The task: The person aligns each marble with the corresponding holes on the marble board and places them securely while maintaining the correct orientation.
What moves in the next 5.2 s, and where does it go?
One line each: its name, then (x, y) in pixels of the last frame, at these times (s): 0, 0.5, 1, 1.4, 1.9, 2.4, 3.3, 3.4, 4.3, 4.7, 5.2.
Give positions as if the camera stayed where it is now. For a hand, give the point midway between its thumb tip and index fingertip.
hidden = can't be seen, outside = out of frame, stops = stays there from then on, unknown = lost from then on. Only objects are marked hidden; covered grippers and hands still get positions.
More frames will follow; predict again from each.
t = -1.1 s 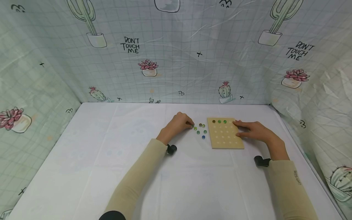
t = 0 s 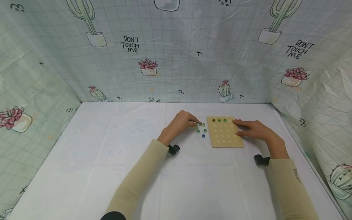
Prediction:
green glass marble: (198, 123) (203, 125) (208, 125) (212, 124) (218, 124) (225, 121) (231, 119) stops
left hand: (197, 125) (202, 126) (208, 126) (211, 126) (218, 125) (225, 122) (232, 119) (232, 119) (231, 121) (229, 119) (216, 114)

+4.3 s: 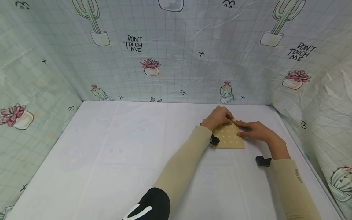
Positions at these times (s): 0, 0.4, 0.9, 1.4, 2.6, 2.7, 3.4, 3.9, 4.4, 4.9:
left hand: (233, 121) (231, 120) (217, 114) (204, 119) (195, 126) stops

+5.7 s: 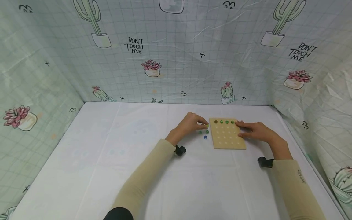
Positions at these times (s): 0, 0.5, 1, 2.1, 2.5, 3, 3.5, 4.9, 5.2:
yellow-green glass marble: (208, 125) (213, 125) (218, 125) stops
left hand: (207, 127) (212, 126) (217, 126) (217, 125) (217, 125) (210, 122) (203, 124) stops

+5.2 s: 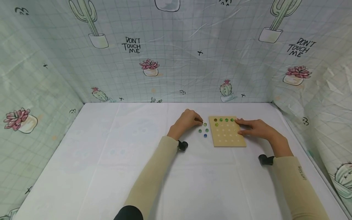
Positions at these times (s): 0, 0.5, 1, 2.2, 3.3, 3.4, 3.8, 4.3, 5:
reddish-brown glass marble: (202, 122) (200, 120) (201, 120) (212, 121) (220, 122) (220, 122) (222, 121) stops
left hand: (202, 123) (200, 122) (201, 121) (211, 123) (220, 123) stops

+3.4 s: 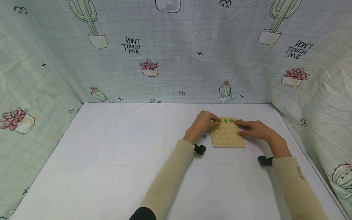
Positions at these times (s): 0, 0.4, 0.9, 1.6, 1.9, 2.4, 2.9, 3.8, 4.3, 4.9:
reddish-brown glass marble: (219, 122) (221, 122) (221, 122) (222, 124) (227, 125) stops
left hand: (220, 123) (221, 122) (221, 122) (222, 123) (221, 124) (222, 122) (209, 118) (203, 124) stops

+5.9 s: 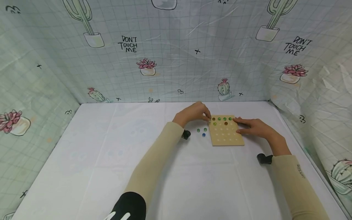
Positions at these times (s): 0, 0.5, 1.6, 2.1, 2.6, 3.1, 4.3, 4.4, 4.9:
yellow-green glass marble: (210, 120) (219, 118) (220, 122) stops
left hand: (210, 121) (219, 120) (221, 123) (212, 121) (200, 124) (197, 130) stops

